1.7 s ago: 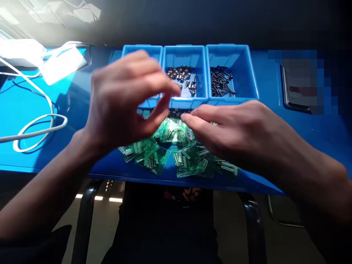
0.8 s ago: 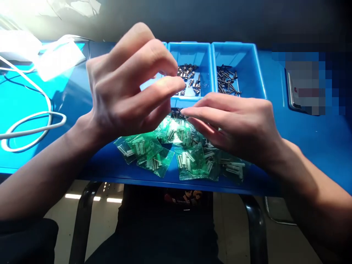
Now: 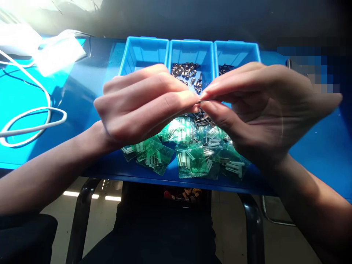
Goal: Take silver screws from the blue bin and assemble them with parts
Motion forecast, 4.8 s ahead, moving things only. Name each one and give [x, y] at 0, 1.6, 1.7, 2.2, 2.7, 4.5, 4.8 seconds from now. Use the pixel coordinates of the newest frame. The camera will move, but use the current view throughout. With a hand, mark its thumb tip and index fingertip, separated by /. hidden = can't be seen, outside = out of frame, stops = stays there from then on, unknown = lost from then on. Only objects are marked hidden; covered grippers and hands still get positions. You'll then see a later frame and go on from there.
small metal screw: hidden hidden hidden [195, 110] [196, 96] hidden hidden
left hand: [188, 113]/[198, 100] [171, 90]/[177, 74] [170, 99]/[175, 82] [172, 95]/[179, 76] [183, 112]/[194, 93] [170, 90]/[177, 79] [168, 95]/[178, 87]
right hand: [213, 104]/[212, 92] [209, 128]/[202, 120] [204, 129]/[196, 123] [205, 115]/[196, 111] [205, 104]/[202, 98] [201, 123]/[187, 115] [199, 122]/[186, 117]

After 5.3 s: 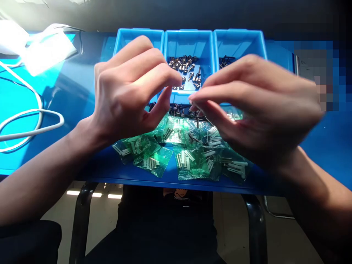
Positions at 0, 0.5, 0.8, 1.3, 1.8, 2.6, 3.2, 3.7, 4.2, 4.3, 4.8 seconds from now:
small silver screw: [192, 103] [210, 81] hidden hidden hidden hidden hidden hidden hidden hidden hidden
small silver screw: hidden hidden hidden hidden hidden hidden hidden [181, 112] [195, 94] [192, 97] [189, 98]
left hand: [170, 98]/[178, 83] [172, 98]/[181, 83] [171, 96]/[178, 81] [172, 97]/[177, 86] [169, 94]/[174, 85] [167, 93]/[173, 81] [170, 96]/[174, 84] [169, 95]/[172, 84] [173, 240]/[181, 236] [170, 220]/[176, 215] [165, 181]/[162, 175]
right hand: [207, 107]/[191, 100] [226, 77]/[220, 74] [203, 109]/[185, 98] [195, 117]/[183, 114] [194, 115]/[182, 104] [195, 117]/[177, 109] [195, 117]/[186, 118] [192, 119]/[183, 115] [202, 102]/[190, 87] [201, 104]/[189, 85] [199, 100]/[195, 85]

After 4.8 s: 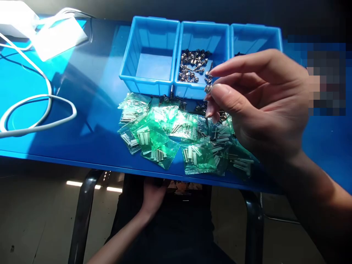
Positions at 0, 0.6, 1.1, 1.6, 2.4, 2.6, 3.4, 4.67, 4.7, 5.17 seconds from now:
thin black screw: hidden hidden hidden hidden hidden hidden hidden [197, 90] [197, 92] [206, 92]
left hand: [167, 175]/[164, 169] [165, 173]/[163, 167] [159, 180]/[157, 173] [161, 176]/[159, 170] [153, 196]/[158, 189] [149, 218]/[164, 213] [180, 85]/[190, 67] [184, 97]/[203, 70] [186, 99]/[206, 70] [193, 104]/[206, 87]
right hand: [220, 89]/[217, 75] [250, 66]/[251, 14] [218, 97]/[204, 92] [220, 96]/[207, 94] [217, 101]/[207, 112] [208, 114]/[191, 113] [206, 111]/[194, 105] [209, 104]/[202, 94] [210, 103]/[204, 92] [210, 99]/[207, 97]

